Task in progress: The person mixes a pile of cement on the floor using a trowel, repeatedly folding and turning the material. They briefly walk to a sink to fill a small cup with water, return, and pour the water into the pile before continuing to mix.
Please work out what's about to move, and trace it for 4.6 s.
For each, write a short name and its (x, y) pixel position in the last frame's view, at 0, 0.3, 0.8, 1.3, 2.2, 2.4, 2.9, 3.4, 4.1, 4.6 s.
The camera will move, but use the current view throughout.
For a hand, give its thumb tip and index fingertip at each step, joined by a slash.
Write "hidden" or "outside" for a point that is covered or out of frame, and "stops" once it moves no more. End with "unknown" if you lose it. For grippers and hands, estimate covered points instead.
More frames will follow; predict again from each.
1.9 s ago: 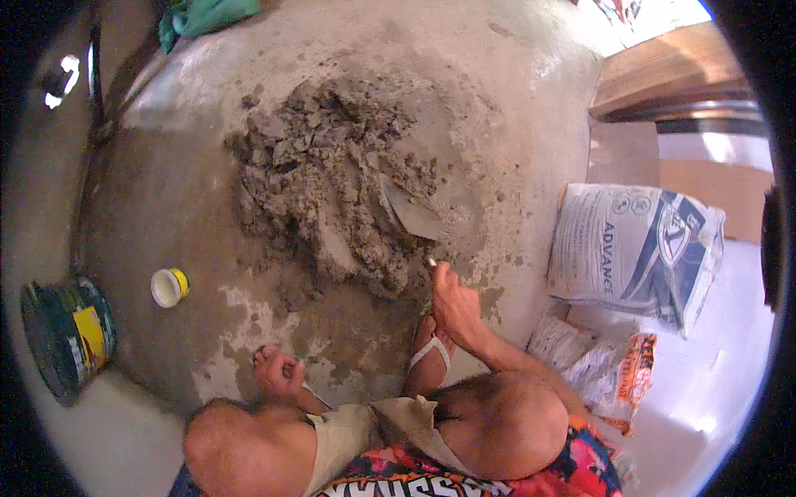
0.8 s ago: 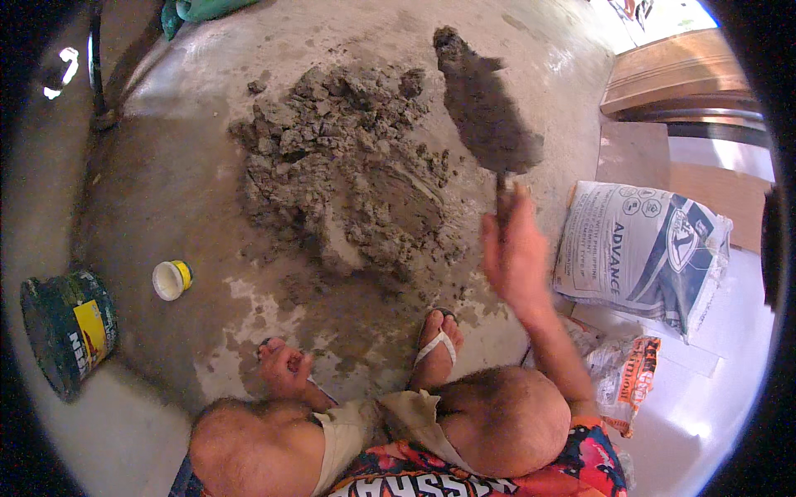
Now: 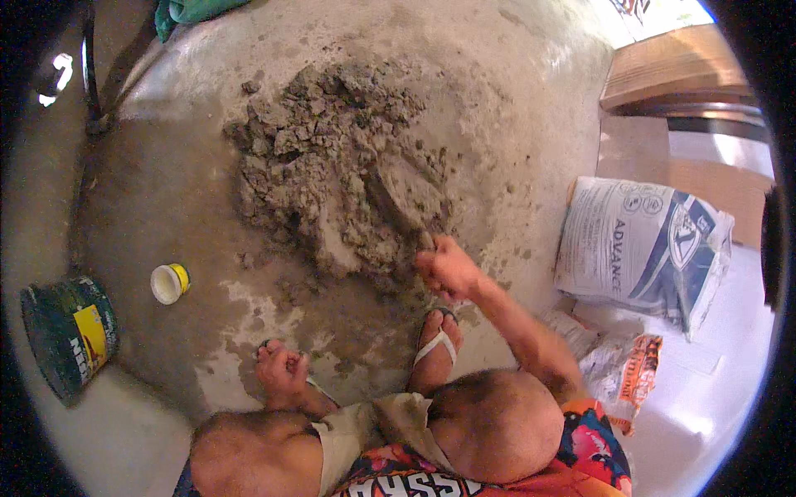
metal hand trowel: (413, 211) (433, 190) (456, 220) (431, 220) (439, 193) (480, 235) (397, 196) (477, 166) (425, 206) (497, 135)
right hand: (426, 268)/(432, 272) (465, 261)/(469, 254) (472, 291)/(476, 272) (429, 269)/(440, 274) (449, 256)/(458, 244) (482, 301)/(493, 286) (409, 228)/(417, 235) (471, 235)/(477, 230) (425, 251)/(429, 253) (492, 220)/(508, 202)

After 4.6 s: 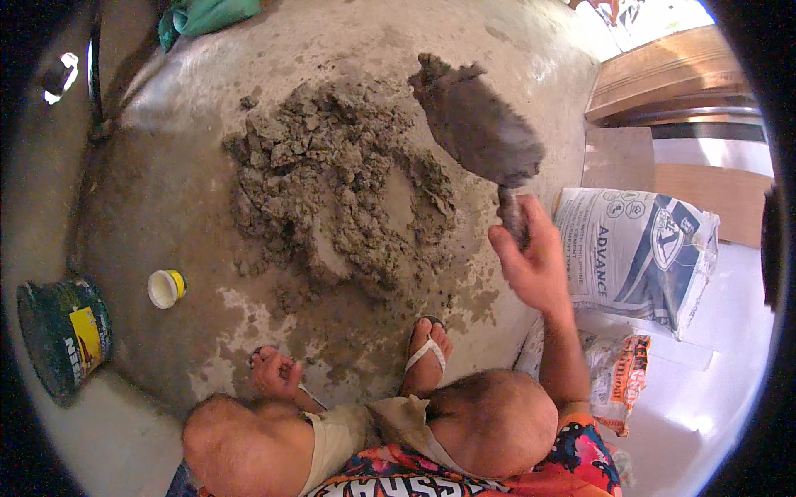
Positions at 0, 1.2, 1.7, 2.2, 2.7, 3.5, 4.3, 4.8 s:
metal hand trowel: (493, 149) (438, 204) (524, 134) (517, 263) (419, 211) (466, 238) (505, 151) (451, 239)
right hand: (486, 228)/(502, 212) (449, 240)/(455, 235) (483, 206)/(504, 184) (507, 323)/(515, 314) (433, 252)/(438, 250) (477, 304)/(486, 289) (484, 251)/(493, 232) (471, 306)/(478, 288)

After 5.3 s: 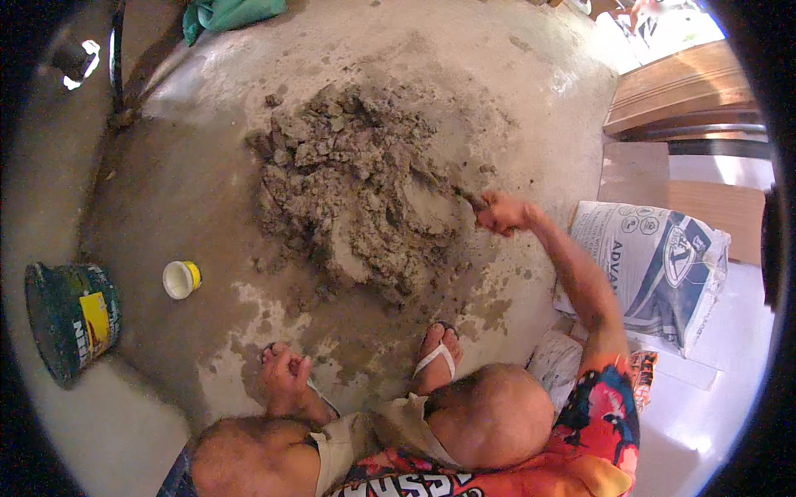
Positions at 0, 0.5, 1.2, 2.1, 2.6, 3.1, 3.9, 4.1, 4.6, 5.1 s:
metal hand trowel: (450, 189) (459, 208) (501, 274) (521, 121) (501, 269) (422, 209) (509, 254) (433, 235) (495, 168) (483, 265)
right hand: (476, 226)/(480, 222) (501, 268)/(501, 265) (502, 319)/(511, 310) (489, 203)/(502, 201) (490, 328)/(497, 320) (446, 262)/(451, 260) (493, 317)/(495, 311) (443, 288)/(446, 291) (485, 247)/(499, 236) (483, 326)/(491, 312)

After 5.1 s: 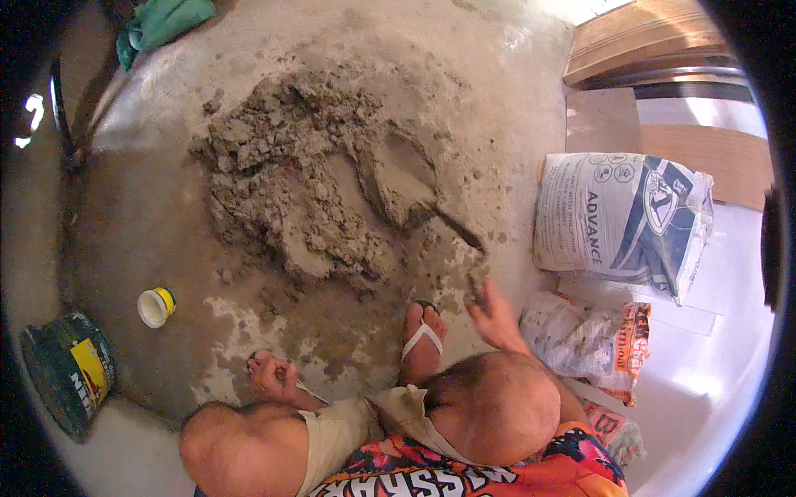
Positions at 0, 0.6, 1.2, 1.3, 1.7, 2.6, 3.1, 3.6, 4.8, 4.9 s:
metal hand trowel: (464, 237) (421, 188) (421, 213) (463, 215) (414, 166) (431, 218) (402, 310) (412, 235) (373, 220) (389, 213)
left hand: (291, 369)/(283, 370) (289, 366)/(280, 369) (291, 367)/(282, 369) (292, 367)/(283, 370) (290, 363)/(282, 367) (298, 365)/(289, 368) (305, 393)/(297, 387) (305, 388)/(296, 381) stops
right hand: (472, 300)/(479, 284) (423, 242)/(431, 240) (443, 276)/(452, 265) (477, 274)/(489, 260) (448, 192)/(454, 185) (448, 280)/(455, 270) (410, 344)/(413, 340) (403, 314)/(416, 307) (375, 254)/(386, 265) (398, 265)/(403, 274)

